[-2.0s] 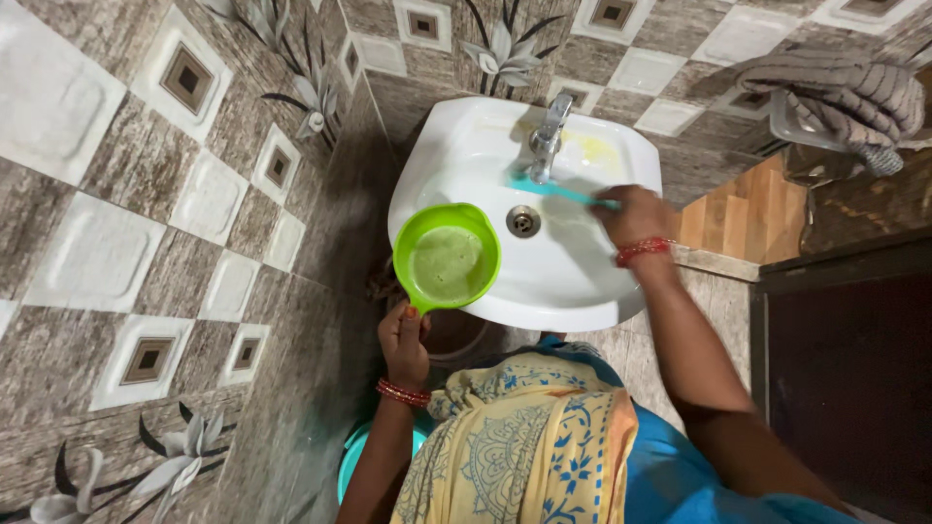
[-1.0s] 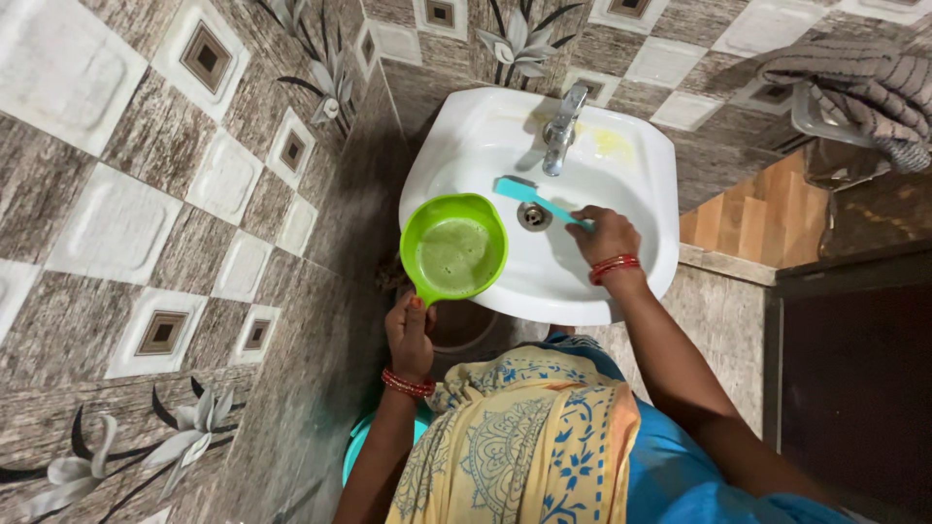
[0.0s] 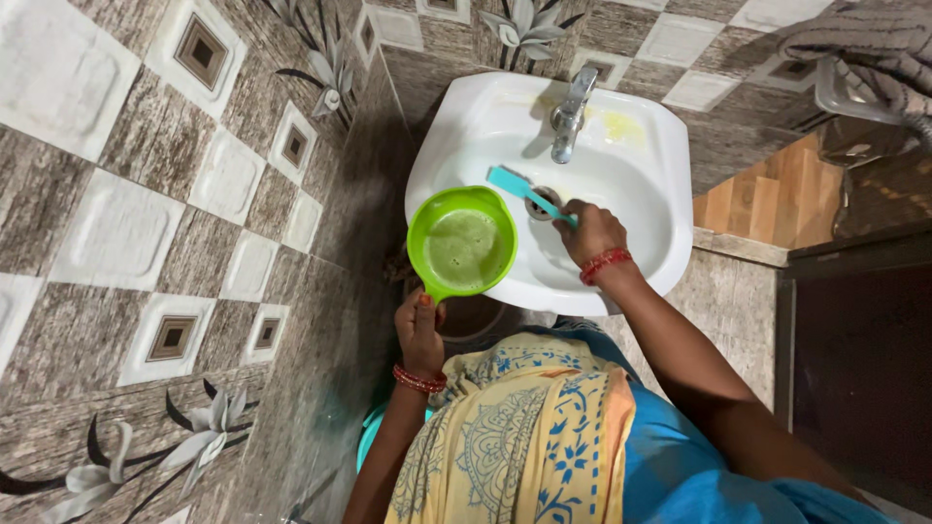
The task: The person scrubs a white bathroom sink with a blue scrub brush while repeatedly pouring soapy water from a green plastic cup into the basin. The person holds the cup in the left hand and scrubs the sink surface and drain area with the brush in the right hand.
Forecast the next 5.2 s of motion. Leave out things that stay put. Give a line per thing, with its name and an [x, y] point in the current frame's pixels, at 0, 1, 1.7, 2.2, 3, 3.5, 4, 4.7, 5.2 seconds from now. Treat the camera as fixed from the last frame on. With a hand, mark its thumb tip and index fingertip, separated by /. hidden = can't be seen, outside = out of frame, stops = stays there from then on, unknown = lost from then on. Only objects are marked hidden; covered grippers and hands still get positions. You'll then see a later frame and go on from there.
green plastic cup: [462, 242] [427, 220] [413, 204] [416, 200] stops
blue scrub brush: [533, 196] [524, 222] [511, 221] [540, 195] [593, 197] [597, 190] [645, 179] [669, 179] [658, 158]
left hand: [422, 296]/[445, 304] [404, 278]/[424, 291] [397, 262]/[419, 275] [402, 257]/[421, 271] stops
right hand: [554, 226]/[562, 217] [544, 243]/[553, 233] [536, 245]/[542, 233] [551, 231]/[559, 222] [612, 221]/[619, 214] [613, 216]/[623, 203] [673, 213]/[689, 198] [695, 226]/[706, 213] [678, 208]/[691, 195]

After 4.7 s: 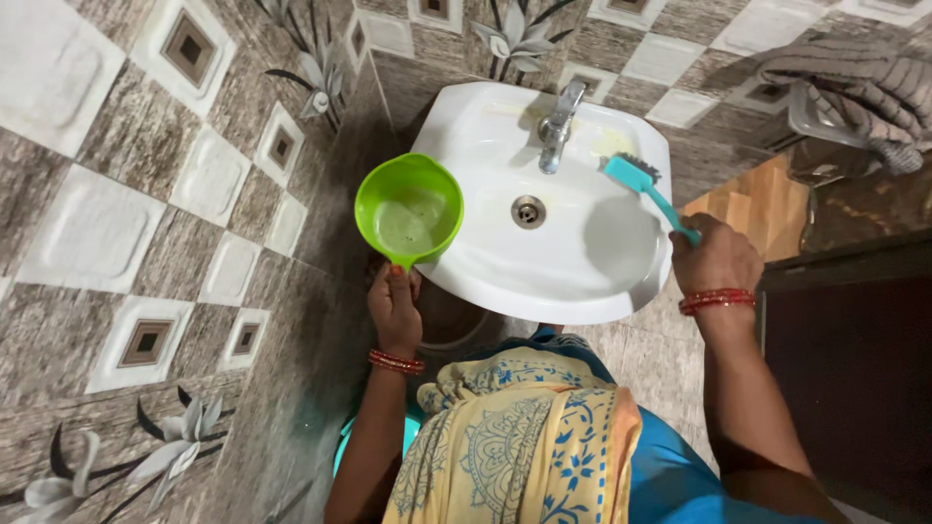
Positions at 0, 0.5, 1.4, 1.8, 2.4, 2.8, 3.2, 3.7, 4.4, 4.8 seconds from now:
blue scrub brush: [651, 192] [640, 172] [606, 214] [601, 269] [568, 269] [583, 252] [589, 248] [538, 275] [599, 240] [551, 250]
right hand: [677, 238]/[687, 226] [660, 221]/[672, 208] [642, 238]/[644, 227] [648, 274]/[651, 270] [606, 288]/[610, 278] [603, 277]/[612, 266] [605, 272]/[613, 262] [586, 295]/[588, 284] [607, 271]/[615, 261] [573, 275]/[579, 264]

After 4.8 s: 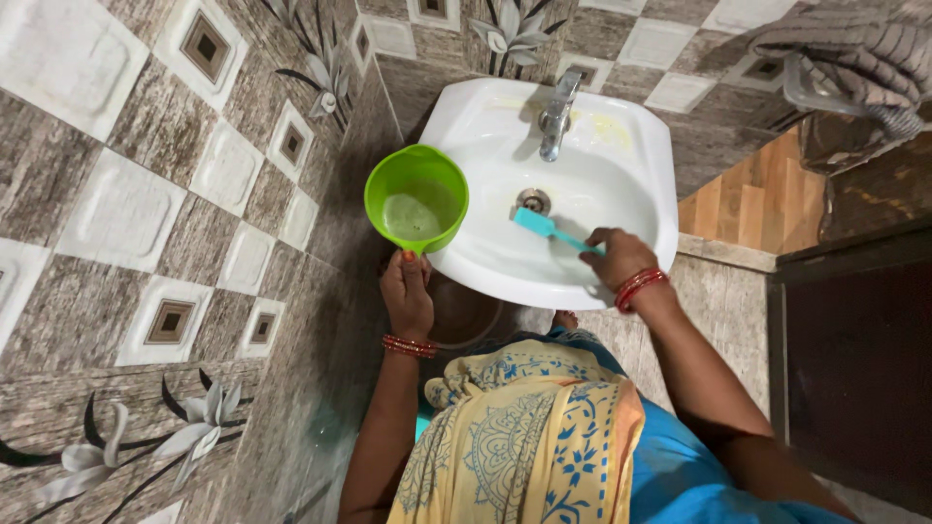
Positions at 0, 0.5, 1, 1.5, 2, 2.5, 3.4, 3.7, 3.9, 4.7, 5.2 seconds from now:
blue scrub brush: [558, 234] [497, 240] [511, 216] [510, 209] [581, 195] [588, 193] [571, 189] [505, 187] [570, 185] [507, 244] [494, 242]
right hand: [580, 257]/[586, 247] [542, 261]/[544, 249] [542, 233]/[546, 224] [535, 225]/[539, 210] [599, 218]/[604, 214] [608, 216]/[617, 206] [597, 209]/[605, 198] [540, 208]/[543, 197] [594, 203]/[602, 192] [553, 259]/[556, 254] [535, 262]/[538, 252]

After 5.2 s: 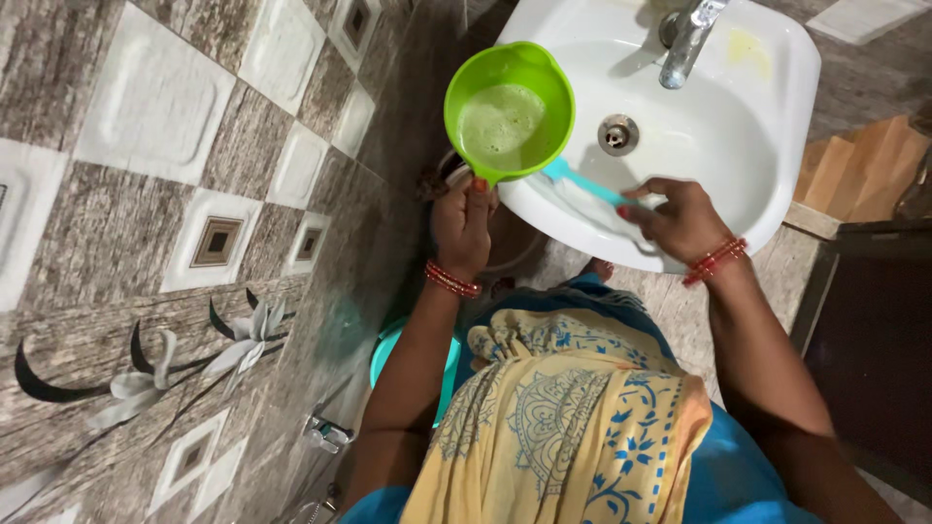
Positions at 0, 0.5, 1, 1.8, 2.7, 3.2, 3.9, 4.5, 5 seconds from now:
green plastic cup: [508, 112] [511, 118] [530, 134] [533, 131] [515, 114] stops
blue scrub brush: [578, 179] [583, 199] [634, 227] [724, 255] [709, 138] [653, 116] [648, 122] [691, 131] [713, 122]
left hand: [479, 180]/[490, 204] [475, 175]/[489, 198] [486, 190]/[498, 206] [497, 184]/[507, 195] [489, 175]/[497, 200] stops
right hand: [624, 212]/[626, 200] [625, 234]/[630, 218] [677, 255]/[681, 236] [781, 279]/[783, 258] [744, 166]/[736, 158] [678, 151]/[681, 141] [662, 153]/[670, 141] [711, 163]/[714, 152] [752, 149]/[751, 136]

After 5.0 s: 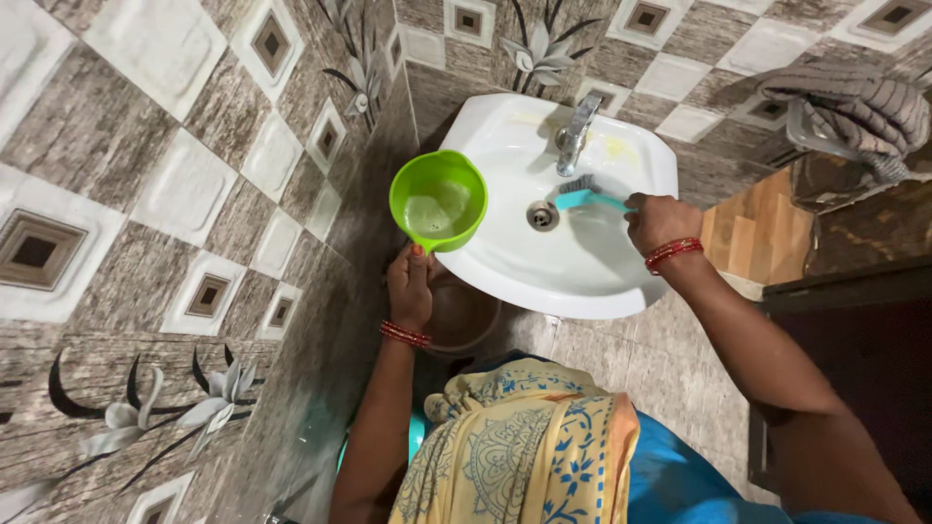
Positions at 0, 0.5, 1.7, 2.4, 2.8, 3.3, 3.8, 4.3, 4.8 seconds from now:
blue scrub brush: [599, 199] [604, 191] [652, 255] [644, 234] [641, 266] [645, 248] [643, 249] [599, 254] [542, 275]
right hand: [631, 217]/[629, 207] [643, 207]/[640, 197] [697, 258]/[693, 255] [683, 254]/[682, 248] [673, 285]/[676, 278] [672, 280]/[675, 274] [662, 287]/[668, 279] [615, 286]/[619, 274] [586, 299]/[584, 283]

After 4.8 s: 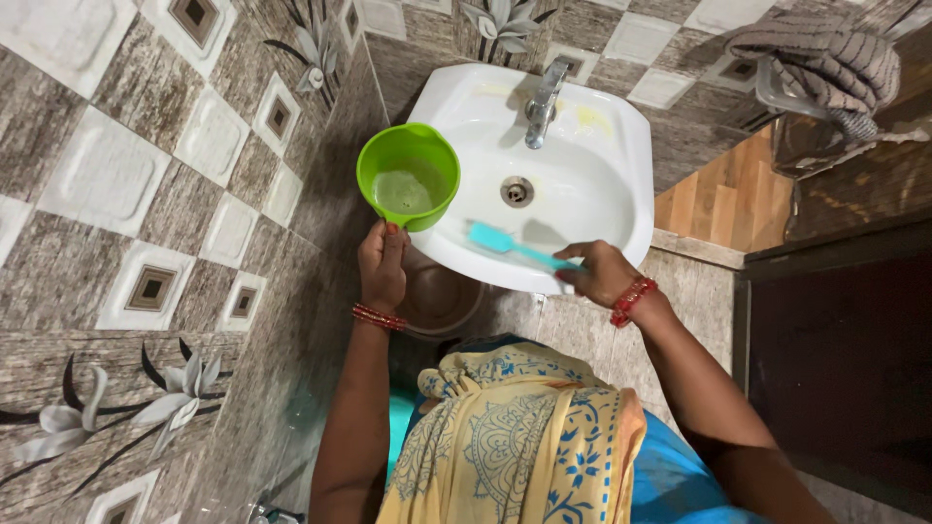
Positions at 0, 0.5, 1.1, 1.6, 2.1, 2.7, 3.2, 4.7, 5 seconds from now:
blue scrub brush: [520, 249] [507, 243] [490, 227] [487, 208] [549, 180] [592, 188] [599, 195] [633, 163] [624, 149]
right hand: [564, 272]/[562, 256] [550, 270]/[549, 256] [524, 250]/[527, 236] [516, 229]/[519, 219] [567, 212]/[568, 198] [617, 219]/[612, 207] [620, 224]/[620, 211] [640, 204]/[648, 193] [633, 192]/[637, 183]

